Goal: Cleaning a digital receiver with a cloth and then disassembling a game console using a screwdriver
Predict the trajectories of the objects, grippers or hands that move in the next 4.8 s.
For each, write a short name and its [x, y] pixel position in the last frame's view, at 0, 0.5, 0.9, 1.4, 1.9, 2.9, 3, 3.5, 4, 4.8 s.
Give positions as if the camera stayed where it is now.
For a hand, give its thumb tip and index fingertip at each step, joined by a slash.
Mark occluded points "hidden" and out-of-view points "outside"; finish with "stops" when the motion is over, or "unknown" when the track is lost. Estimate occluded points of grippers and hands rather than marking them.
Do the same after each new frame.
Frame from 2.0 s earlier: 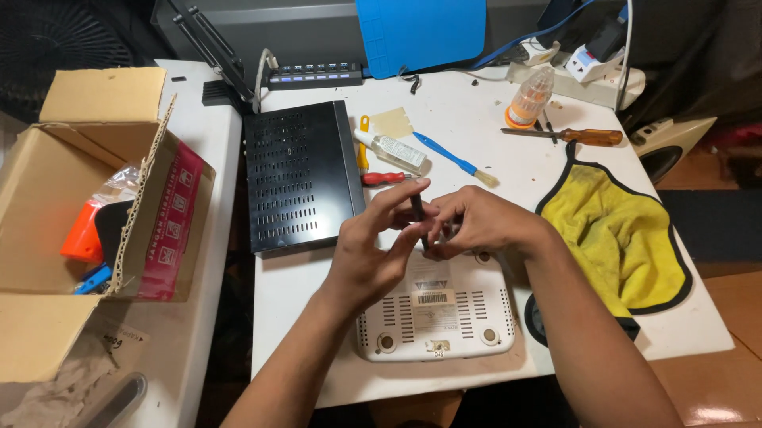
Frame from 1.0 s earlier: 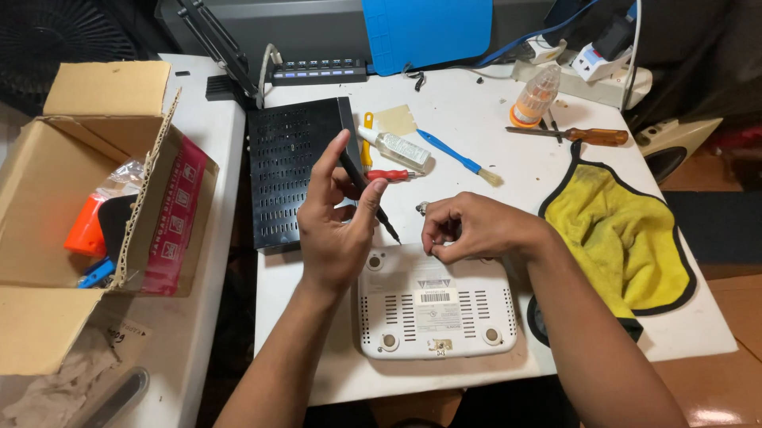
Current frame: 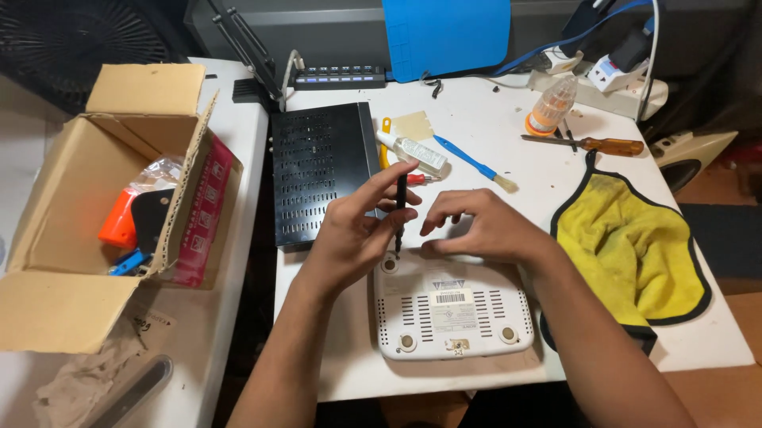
black precision screwdriver: [400, 209] [394, 211] [377, 222] [372, 224] [398, 231] [399, 249] [400, 247] [397, 240] [387, 243] [391, 236]
left hand: [411, 210]/[414, 158] [399, 238]/[402, 165] [384, 244]/[365, 190] [379, 244]/[362, 191] [399, 246]/[404, 200] [411, 254]/[416, 226] [407, 246]/[411, 220] [401, 246]/[408, 214] [396, 247]/[393, 212] [396, 246]/[395, 210]
right hand: [431, 247]/[424, 234] [412, 267]/[402, 252] [414, 264]/[398, 252] [413, 266]/[403, 247] stops

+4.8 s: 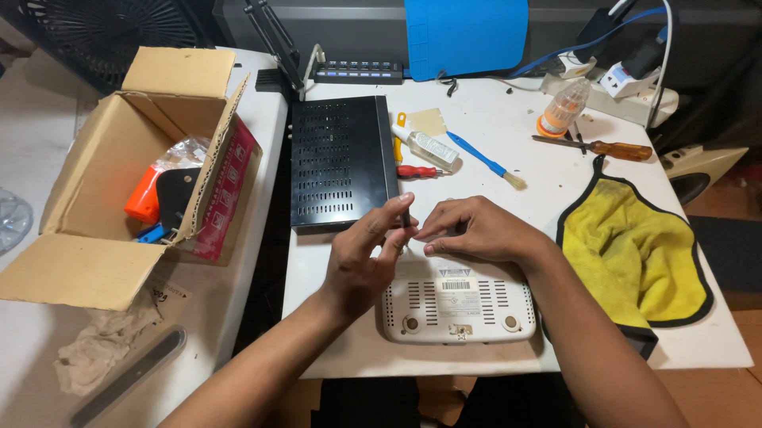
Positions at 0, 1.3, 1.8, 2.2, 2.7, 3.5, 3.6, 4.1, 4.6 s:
black precision screwdriver: [405, 220] [392, 224] [395, 221] [364, 195] [389, 214] [394, 227] [398, 233] [385, 302] [387, 305]
small silver screw: hidden hidden [410, 239] [417, 230] [478, 209] [495, 213] stops
left hand: [408, 230]/[411, 193] [399, 225]/[393, 196] [408, 232]/[399, 187] [380, 210]/[338, 158] [394, 233]/[386, 174] [397, 238]/[400, 184] [400, 247]/[398, 188] [393, 319]/[381, 253] [395, 319]/[383, 259]
right hand: [425, 252]/[414, 237] [408, 242]/[412, 240] [413, 243]/[413, 240] [417, 232]/[415, 227] [482, 217]/[479, 213] [403, 312]/[407, 273] [411, 310]/[409, 275] [415, 298]/[398, 273] [413, 300]/[398, 275]

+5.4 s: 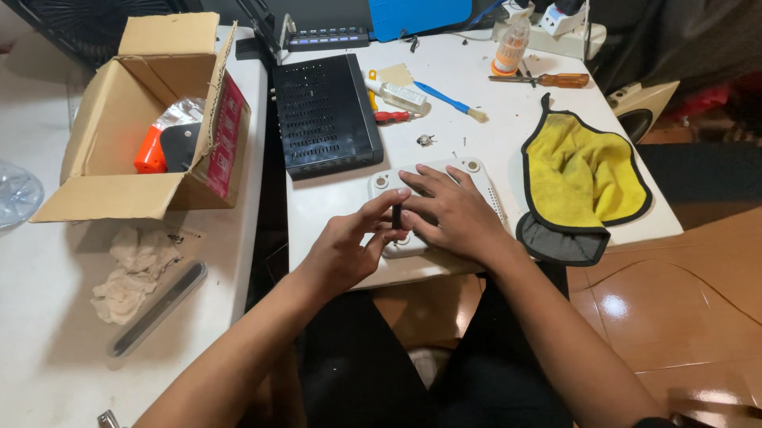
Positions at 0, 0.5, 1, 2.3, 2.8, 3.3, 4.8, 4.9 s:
black precision screwdriver: [396, 216] [400, 216] [401, 213] [398, 209] [394, 206] [388, 212] [377, 208] [371, 207]
left hand: [399, 230]/[406, 186] [411, 235]/[406, 186] [401, 224]/[404, 186] [401, 216]/[406, 186] [399, 210]/[404, 180] [400, 211]/[399, 179] [381, 204]/[376, 164] [373, 200]/[358, 159]
right hand: [403, 216]/[395, 205] [407, 243]/[406, 241] [402, 242]/[406, 238] [392, 246]/[400, 230] [394, 238]/[400, 234] [390, 238]/[400, 233] stops

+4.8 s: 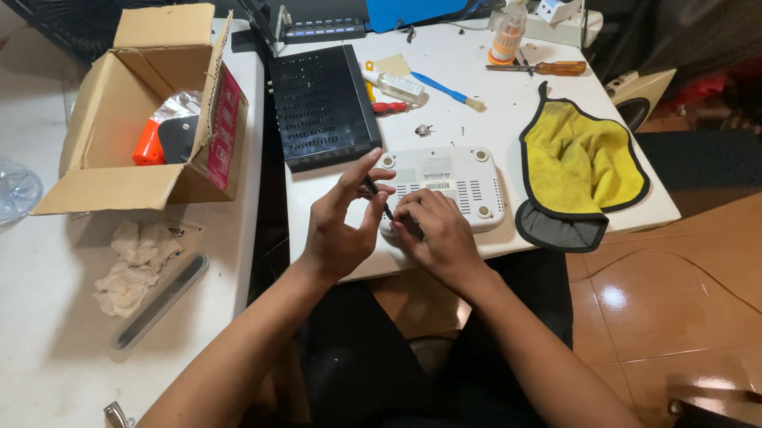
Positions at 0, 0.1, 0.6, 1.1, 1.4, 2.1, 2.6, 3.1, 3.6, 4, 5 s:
white game console: [439, 191] [440, 191] [438, 191] [437, 193] [438, 191] [417, 225] [403, 216] [403, 203] [406, 207] [415, 209] [400, 222]
black precision screwdriver: [379, 195] [373, 194] [356, 198] [372, 186] [374, 186] [350, 180] [339, 183] [344, 159] [349, 183] [349, 181] [347, 165]
small silver screw: hidden hidden [392, 222] [440, 166] [472, 135] [455, 146] stops
left hand: [383, 192]/[378, 150] [375, 188]/[360, 146] [355, 176]/[357, 154] [396, 215]/[390, 191] [394, 212]/[391, 189] [381, 203]/[369, 198] [361, 185]/[355, 169] [338, 182]/[346, 136] [352, 188]/[358, 168] [355, 186]/[360, 167] [342, 174]/[354, 147]
right hand: [392, 224]/[395, 220] [393, 223]/[397, 219] [393, 222]/[395, 219] [441, 171]/[439, 164] [477, 137]/[475, 128] [460, 188]/[456, 173] [429, 291]/[420, 199] [439, 238]/[443, 194] [461, 196]/[461, 181] [476, 186]/[471, 175] [438, 215]/[433, 187]

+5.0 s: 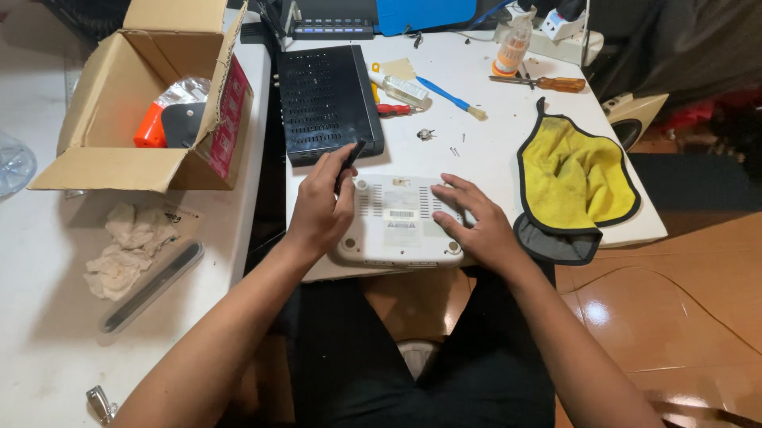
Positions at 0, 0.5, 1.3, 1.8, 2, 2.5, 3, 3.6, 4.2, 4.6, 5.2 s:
black precision screwdriver: [350, 162] [368, 156] [374, 148] [374, 153] [372, 150] [397, 154] [386, 145] [392, 161] [391, 153] stops
left hand: [345, 170]/[358, 144] [369, 162]/[366, 136] [375, 163]/[376, 136] [373, 166]/[377, 140] [371, 166]/[376, 140] [383, 175]/[401, 171] [383, 172]/[387, 165] [388, 181]/[390, 169] [391, 181]/[401, 170] [393, 177]/[398, 170] [392, 178]/[390, 173]
right hand: [436, 218]/[432, 190] [421, 219]/[412, 196] [423, 217]/[413, 196] [423, 218]/[415, 195] [422, 218]/[414, 195] [377, 159]/[396, 137] [379, 157]/[385, 125] [377, 161]/[382, 147] [380, 160]/[374, 136] [371, 156]/[371, 124] [372, 162]/[373, 140]

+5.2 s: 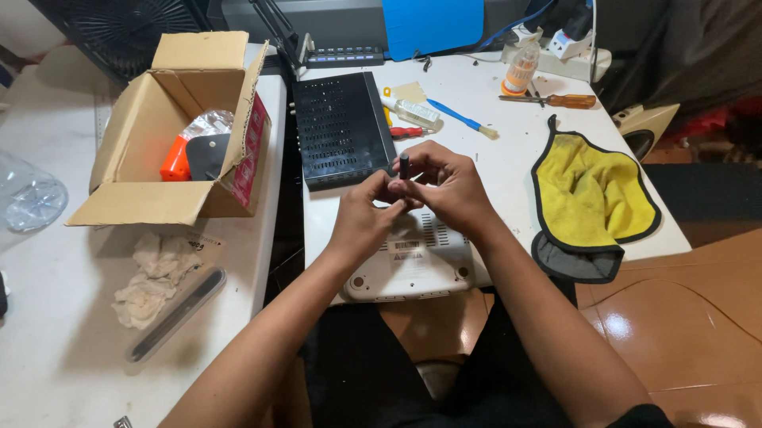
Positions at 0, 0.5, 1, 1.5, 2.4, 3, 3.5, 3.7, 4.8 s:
white game console: [407, 250] [407, 250] [407, 250] [407, 250] [405, 251] [409, 249] [438, 229] stops
black precision screwdriver: [405, 174] [383, 178] [352, 167] [370, 169] [338, 157] [373, 183] [368, 199] [368, 199] hidden
small silver screw: hidden [403, 212] [398, 207] [461, 173] [468, 174] stops
left hand: [411, 201]/[408, 196] [413, 189]/[395, 191] [380, 172]/[378, 180] [392, 181]/[385, 168] [353, 168]/[354, 163] [360, 191]/[369, 185] [363, 208]/[363, 197] [364, 215]/[369, 190] [370, 225]/[407, 194]
right hand: [392, 186]/[392, 165] [409, 217]/[401, 177] [392, 210]/[389, 182] [470, 176]/[466, 169] [445, 250]/[445, 199] [423, 306]/[400, 213] [448, 285]/[436, 198] [447, 284]/[436, 198] [447, 277]/[438, 204]

